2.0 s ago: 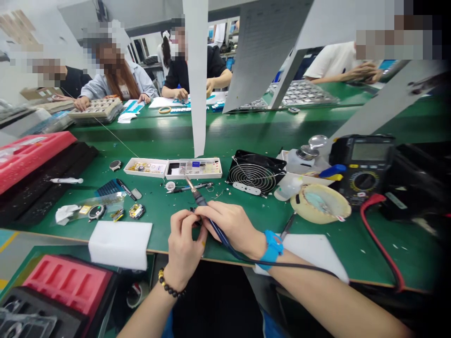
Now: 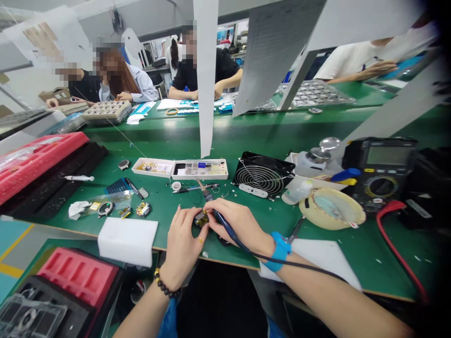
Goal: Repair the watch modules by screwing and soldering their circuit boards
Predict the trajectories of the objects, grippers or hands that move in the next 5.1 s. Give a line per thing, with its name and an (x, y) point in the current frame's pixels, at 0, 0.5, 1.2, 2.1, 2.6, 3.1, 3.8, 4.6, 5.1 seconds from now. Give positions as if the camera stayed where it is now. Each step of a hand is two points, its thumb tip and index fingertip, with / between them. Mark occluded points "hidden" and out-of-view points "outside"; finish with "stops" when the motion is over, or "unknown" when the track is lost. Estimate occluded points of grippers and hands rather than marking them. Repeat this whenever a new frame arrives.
soldering iron with dark blue handle: (219, 217) (214, 219) (231, 213) hidden hidden outside outside hidden hidden
round watch module with yellow circuit board: (202, 220) (197, 225) (201, 223) (197, 224) (196, 223) (196, 226) stops
black metal tweezers: (295, 230) (295, 230) (295, 230) (295, 230) (295, 230) (295, 230) (295, 230) (290, 258) (231, 227)
left hand: (204, 222)/(203, 210) (198, 234)/(200, 225) (194, 234)/(208, 229) (197, 235)/(197, 220) (198, 233)/(199, 225) (196, 233)/(198, 223) (199, 232)/(198, 215) (199, 231)/(197, 220) (199, 232)/(197, 221)
right hand: (213, 215)/(204, 211) (208, 220)/(199, 216) (215, 210)/(204, 198) unknown

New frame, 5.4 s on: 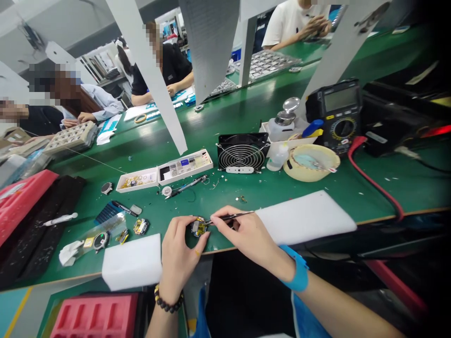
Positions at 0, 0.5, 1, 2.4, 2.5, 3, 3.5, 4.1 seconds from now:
black metal tweezers: (230, 217) (230, 217) (229, 227) (227, 243) (227, 245) (227, 248) (231, 248) (232, 246)
right hand: (214, 219)/(212, 222) (214, 217)/(213, 222) (213, 222)/(207, 222) (213, 236)/(204, 231) (213, 238)/(204, 232) (213, 239)/(203, 232) (214, 240)/(206, 236) (217, 240)/(208, 237)

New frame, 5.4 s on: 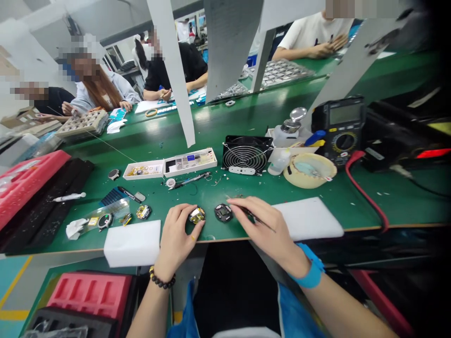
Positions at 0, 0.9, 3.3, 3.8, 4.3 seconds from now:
soldering iron with dark blue handle: hidden hidden (336, 183) (250, 205) (242, 208)
round watch module with yellow circuit board: (197, 216) (198, 223) stops
black metal tweezers: (245, 211) (240, 190) stops
left hand: (200, 220)/(198, 208) (202, 228)/(202, 214) (203, 230)/(201, 216) (201, 232)/(201, 219) (201, 233)/(200, 220)
right hand: (234, 209)/(227, 204) (214, 232)/(201, 223) (324, 180)/(337, 177) (240, 213)/(240, 207) (234, 216)/(234, 212)

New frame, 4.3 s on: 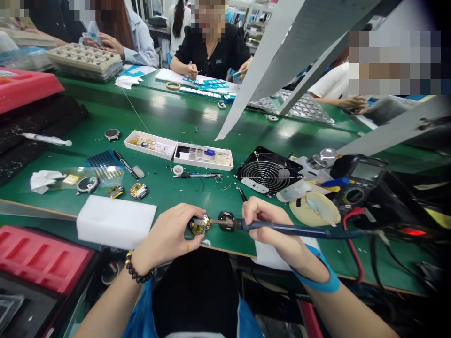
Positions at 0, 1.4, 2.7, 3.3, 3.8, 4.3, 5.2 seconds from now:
soldering iron with dark blue handle: (264, 226) (260, 228) outside outside outside outside hidden
round watch module with yellow circuit board: (199, 224) (199, 225) (196, 218) (202, 217) (201, 215) stops
left hand: (199, 232)/(203, 220) (198, 233)/(203, 220) (198, 224)/(200, 217) (199, 221)/(201, 209) (201, 220)/(206, 204) (202, 222)/(205, 208) (200, 225)/(199, 207)
right hand: (251, 231)/(251, 226) (248, 232)/(247, 228) outside unknown

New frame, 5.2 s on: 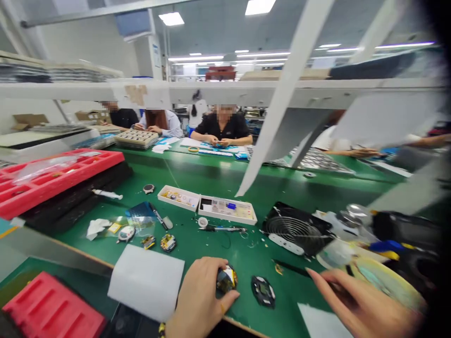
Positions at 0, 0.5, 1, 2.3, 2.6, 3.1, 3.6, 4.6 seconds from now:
round watch module with yellow circuit board: (226, 279) (227, 288) (220, 280) (208, 255) (219, 219) (232, 221) (215, 197) (241, 235)
black metal tweezers: hidden hidden hidden (284, 246) (275, 248) (268, 261) (271, 246) (283, 245)
left hand: (227, 295)/(225, 269) (237, 307)/(227, 281) (226, 291)/(223, 274) (228, 263)/(213, 236) (235, 229)/(224, 213) (239, 235)/(240, 215) (215, 199)/(221, 195) (246, 247)/(249, 230)

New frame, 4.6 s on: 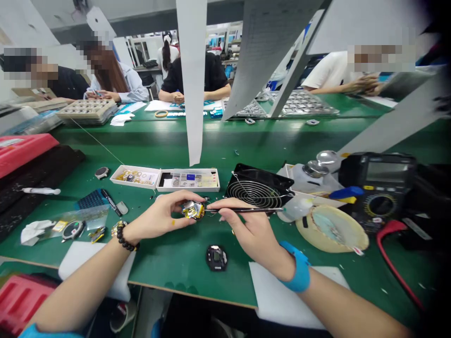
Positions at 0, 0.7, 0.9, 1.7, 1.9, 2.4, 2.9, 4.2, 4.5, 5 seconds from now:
black metal tweezers: (240, 210) (242, 205) (241, 206) (229, 217) (225, 222) (226, 217) (233, 207) (233, 210) stops
left hand: (197, 221)/(204, 201) (197, 222)/(207, 206) (196, 222)/(205, 204) (200, 221)/(205, 201) (200, 219)/(203, 200) (201, 214)/(201, 195) (203, 215)/(203, 193) (204, 212)/(209, 211) (202, 217)/(207, 209) (202, 218)/(204, 213)
right hand: (222, 207)/(211, 207) (219, 206)/(214, 208) (220, 205)/(215, 206) (210, 219)/(207, 216) (207, 221)/(204, 218) (209, 214)/(204, 212) (214, 207)/(208, 207) (212, 211)/(207, 213) stops

